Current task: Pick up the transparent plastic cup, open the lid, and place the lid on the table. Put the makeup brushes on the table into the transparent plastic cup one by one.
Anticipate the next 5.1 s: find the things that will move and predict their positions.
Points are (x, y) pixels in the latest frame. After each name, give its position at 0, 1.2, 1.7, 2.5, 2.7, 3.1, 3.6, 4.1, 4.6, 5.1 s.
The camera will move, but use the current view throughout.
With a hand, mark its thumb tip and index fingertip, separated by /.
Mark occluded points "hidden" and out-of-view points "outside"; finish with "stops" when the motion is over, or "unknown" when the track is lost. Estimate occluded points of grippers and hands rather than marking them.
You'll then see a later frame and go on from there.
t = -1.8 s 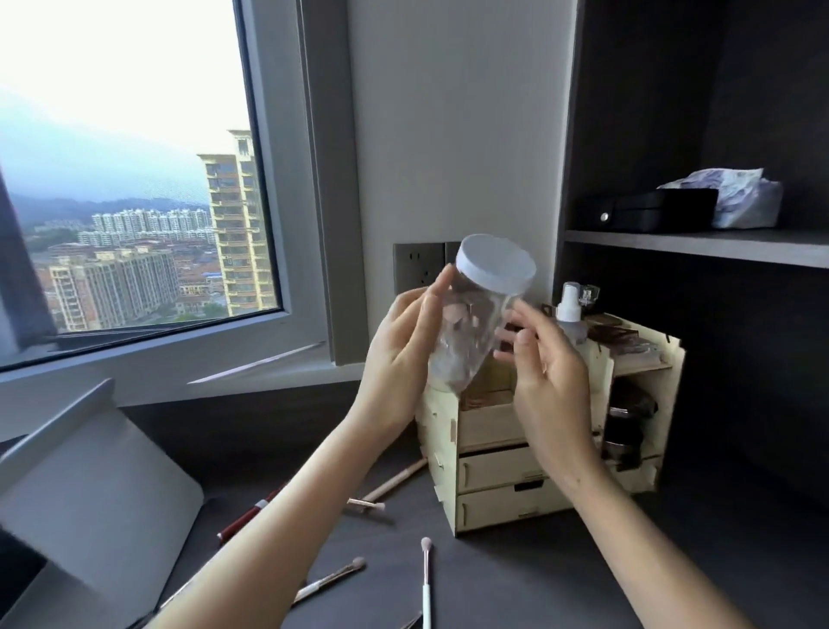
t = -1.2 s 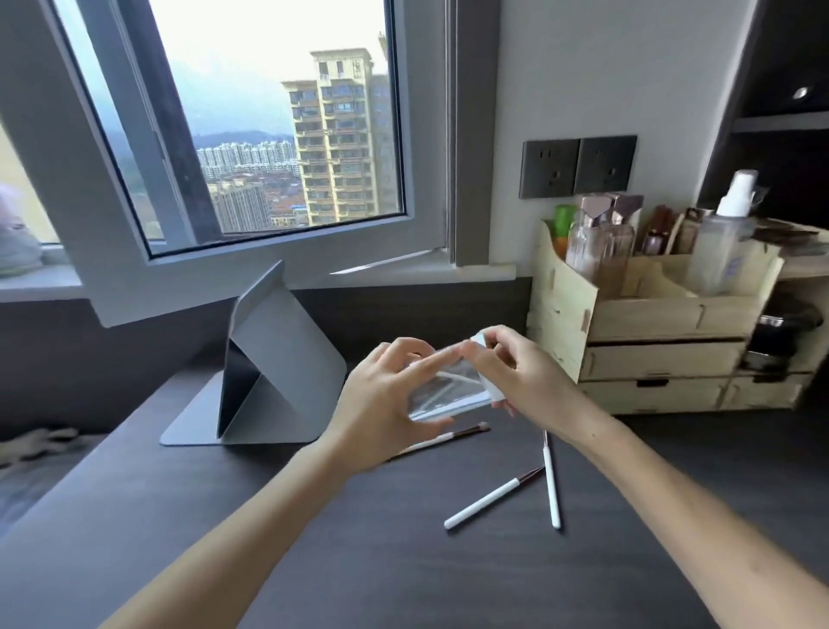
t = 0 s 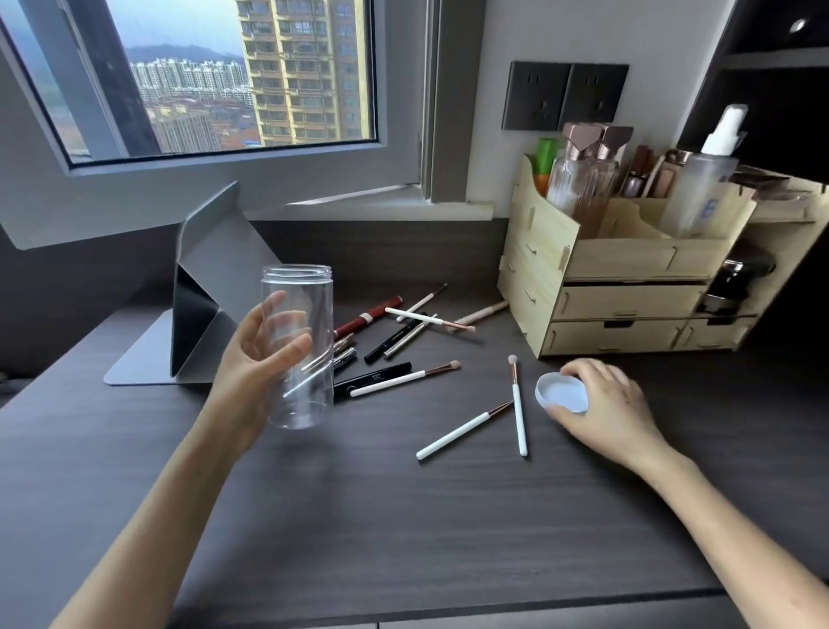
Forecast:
transparent plastic cup: (298, 348) (303, 339) (264, 327) (241, 318) (281, 329) (294, 344) (299, 380) (296, 386) stops
white round lid: (561, 393) (519, 380) stops
black makeup pen with lettering: (372, 379) (365, 301) (278, 357) (271, 342) (290, 365) (299, 377) (326, 404) (323, 414) stops
silver and black makeup pen: (329, 353) (329, 353) (329, 353) (364, 327) (370, 312) (300, 355) (300, 388) (292, 394) stops
red makeup pen with silver band: (367, 318) (367, 318) (367, 318) (367, 318) (367, 318) (367, 318) (367, 318) (352, 287) (290, 273) (265, 389)
left hand: (313, 345)/(294, 294) (318, 366)/(279, 301) (292, 357)/(239, 293) (278, 346)/(208, 290) (304, 360)/(254, 294) (316, 370)/(281, 306) (309, 407)/(295, 335) (210, 334)/(230, 315) (234, 327)/(271, 306) (230, 330)/(269, 310)
right hand: (549, 404)/(563, 379) (370, 297)/(364, 290) (336, 271)/(314, 285) (381, 331)/(371, 329) (382, 305)/(369, 300) (296, 325)/(313, 332) (370, 284)/(363, 285) (363, 287)/(362, 284) (287, 288)/(288, 247) (344, 283)/(323, 279)

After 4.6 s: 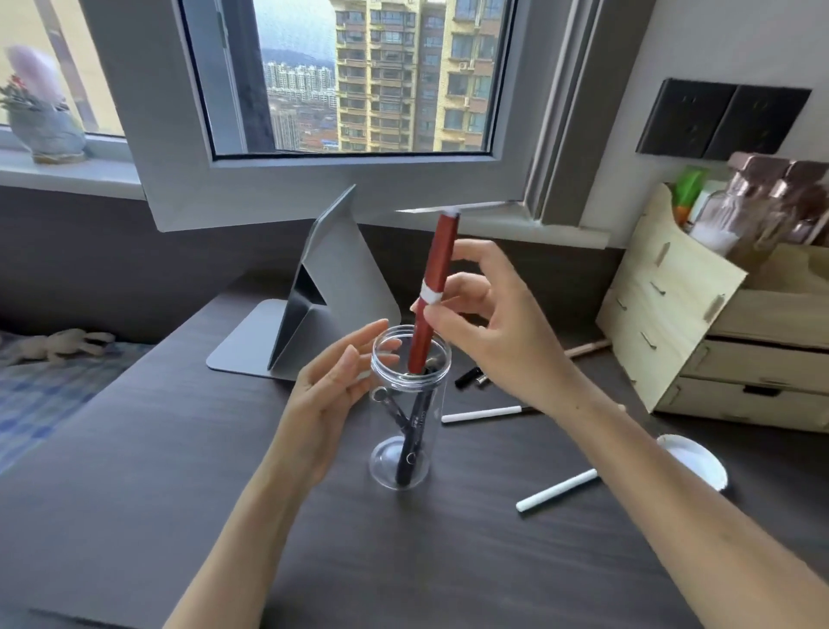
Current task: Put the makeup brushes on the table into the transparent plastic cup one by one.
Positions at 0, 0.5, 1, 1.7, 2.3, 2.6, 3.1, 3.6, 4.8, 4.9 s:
red makeup pen with silver band: (431, 294) (379, 413) stops
slim black makeup pencil: (469, 377) (469, 377) (468, 382) (499, 295) (421, 348) (407, 442) stops
gold makeup pencil: (422, 366) (422, 366) (422, 366) (422, 366) (422, 366) (422, 366) (419, 362) (449, 340) (411, 399) (411, 399)
slim silver makeup pencil: (483, 380) (483, 380) (483, 380) (483, 380) (483, 380) (483, 380) (483, 380) (483, 380) (494, 338) (497, 320)
left hand: (370, 345)/(393, 323) (366, 349)/(392, 327) (370, 352)/(391, 329) (371, 358)/(391, 329) stops
right hand: (420, 308)/(427, 265) (459, 304)/(438, 297) (485, 366)/(471, 368) (529, 254)/(563, 211) (417, 338)/(419, 290) (476, 283)/(457, 294) (438, 359)/(437, 355) (469, 326)/(455, 318) (492, 335)/(490, 337) (525, 286)/(526, 287)

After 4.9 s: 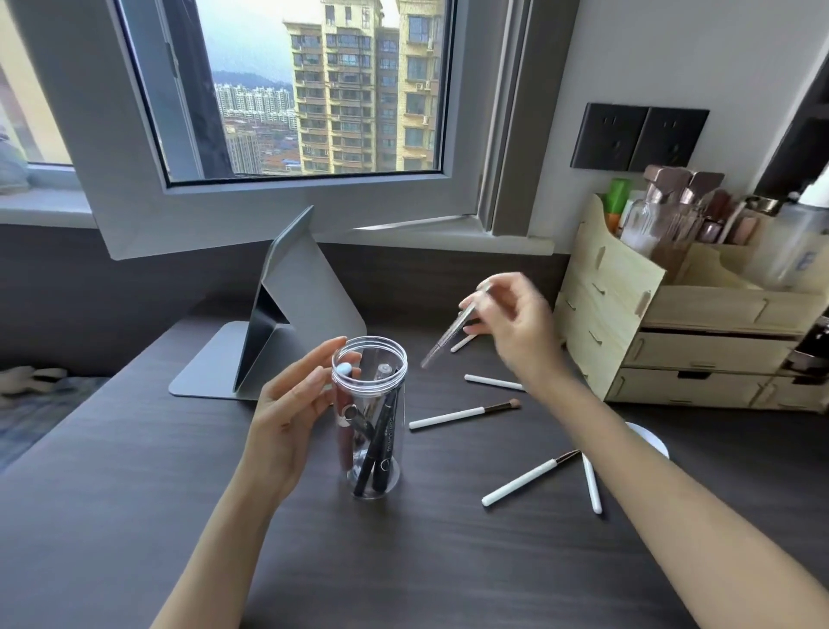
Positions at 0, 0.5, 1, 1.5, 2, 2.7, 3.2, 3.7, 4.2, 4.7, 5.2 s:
transparent plastic cup: (370, 419) (370, 419) (370, 419) (370, 419) (370, 419) (370, 419) (370, 419) (370, 420) (384, 378) (396, 388) (396, 385)
slim black makeup pencil: (373, 446) (373, 446) (373, 446) (373, 446) (373, 446) (373, 446) (373, 446) (372, 465) hidden hidden hidden
slim silver makeup pencil: (455, 327) (479, 284) (375, 353) hidden hidden hidden hidden hidden hidden hidden hidden
pinkish beige makeup pencil: (537, 345) (537, 345) (537, 345) (537, 345) (513, 342) (382, 359) (378, 379) (380, 378) hidden hidden hidden
white makeup brush with brown tip: (465, 414) (465, 414) (465, 414) (465, 414) (465, 414) (465, 414) (465, 414) (459, 401) (574, 320) hidden (460, 381)
left hand: (328, 372)/(350, 342) (329, 375)/(349, 342) (331, 372)/(352, 341) (331, 375)/(351, 342) (327, 372)/(349, 342) (332, 372)/(352, 342) (334, 377)/(351, 344) (392, 445)/(376, 350) (416, 430)/(389, 342) (415, 434)/(400, 359) (425, 430)/(413, 353)
right hand: (477, 293)/(477, 294) (496, 226)/(484, 217) (392, 322)/(387, 317) (502, 298)/(493, 301) (534, 341)/(525, 334) (387, 327)/(378, 329) (482, 342)/(475, 343) (499, 388)/(503, 390) (595, 287)/(595, 298) (551, 315)/(542, 334) (423, 357)/(424, 355)

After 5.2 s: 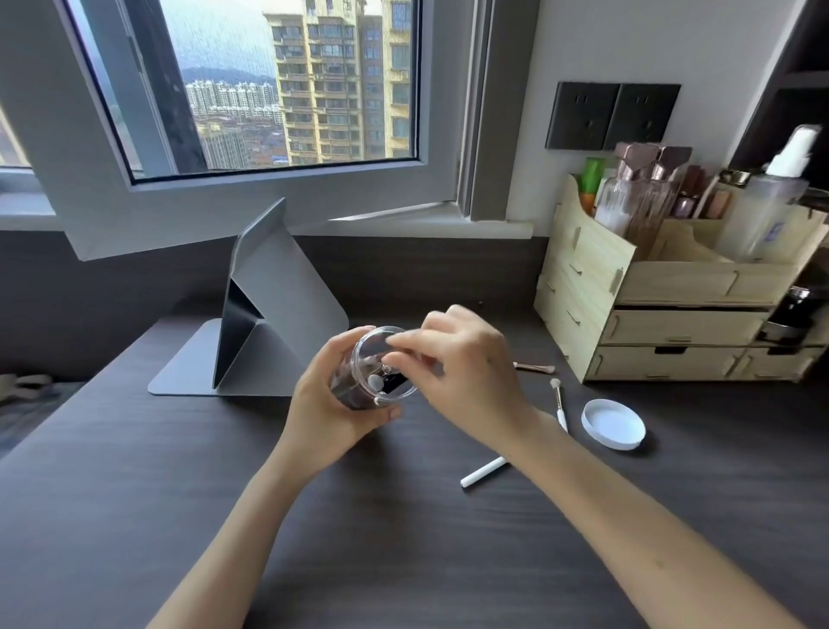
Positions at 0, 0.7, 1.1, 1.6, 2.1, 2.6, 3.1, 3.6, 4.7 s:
transparent plastic cup: (369, 372) (364, 371) (381, 375) (375, 371) (378, 367) (367, 368) (357, 357) (352, 352) (351, 364)
white makeup brush with small tip: (528, 367) (481, 318) (425, 349) (386, 354) (389, 348) (379, 340) (369, 331) (365, 324) (361, 332)
white makeup brush with fluffy pink tip: (560, 409) (560, 409) (560, 409) (560, 409) (553, 428) (346, 340) (322, 334) (294, 311) (302, 332)
left hand: (400, 415)/(383, 339) (401, 417)/(360, 338) (408, 416)/(377, 338) (401, 419)/(376, 344) (403, 414)/(373, 339) (403, 408)/(370, 333) (390, 400)/(356, 331) (384, 391)/(349, 318) (387, 395)/(350, 323)
right hand: (391, 342)/(393, 340) (507, 327)/(505, 332) (454, 333)/(459, 341) (511, 345)/(531, 372) (555, 412)/(564, 422) (394, 332)/(396, 328) (472, 329)/(457, 313) (448, 318)/(449, 314) (456, 376)/(461, 375)

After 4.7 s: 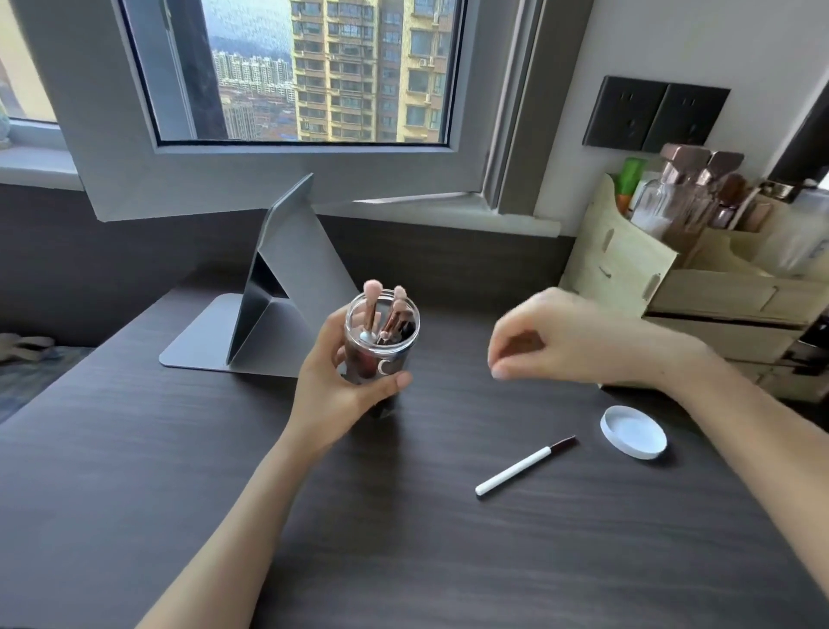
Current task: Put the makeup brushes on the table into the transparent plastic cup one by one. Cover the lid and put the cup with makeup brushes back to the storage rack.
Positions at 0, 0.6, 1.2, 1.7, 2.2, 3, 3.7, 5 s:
transparent plastic cup: (380, 350) (388, 369) (397, 380) (405, 383) (412, 372) (438, 395) (429, 403) (487, 358)
white round lid: (633, 432) (633, 432) (633, 432) hidden hidden (617, 427) (443, 334) (563, 315)
red makeup pen with silver band: hidden (375, 388) (380, 388) (390, 387) (402, 390) (421, 411) (416, 421) (494, 347)
thick white makeup brush with angled tip: (525, 464) (506, 336) (410, 311) hidden hidden hidden hidden hidden
left hand: (412, 384)/(378, 308) (414, 382)/(395, 316) (386, 256)/(408, 265) (423, 341)/(407, 287) (430, 338)/(408, 306) (467, 409)/(457, 316) (461, 405)/(438, 328) (540, 377)/(514, 296)
right hand: (489, 370)/(493, 370) (522, 324)/(513, 331) (407, 275)/(396, 270) (391, 299)/(397, 305) (462, 291)/(447, 300) (584, 428)/(582, 387) (440, 360)/(466, 335) (532, 299)/(522, 274)

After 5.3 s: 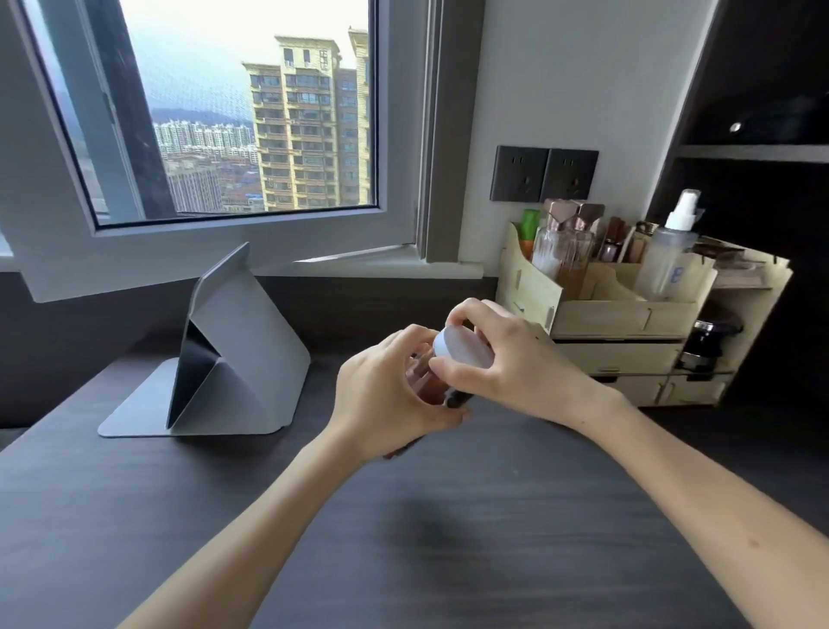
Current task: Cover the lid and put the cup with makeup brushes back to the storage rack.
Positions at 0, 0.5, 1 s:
transparent plastic cup: (425, 392) (582, 279) (634, 253)
white round lid: (462, 350) (665, 230) (675, 202)
red makeup pen with silver band: (429, 386) (593, 292) (640, 256)
left hand: (470, 413)/(444, 347) (563, 328)/(539, 245) (588, 289)/(609, 238)
right hand: (429, 360)/(442, 330) (618, 227)/(640, 202) (642, 209)/(673, 192)

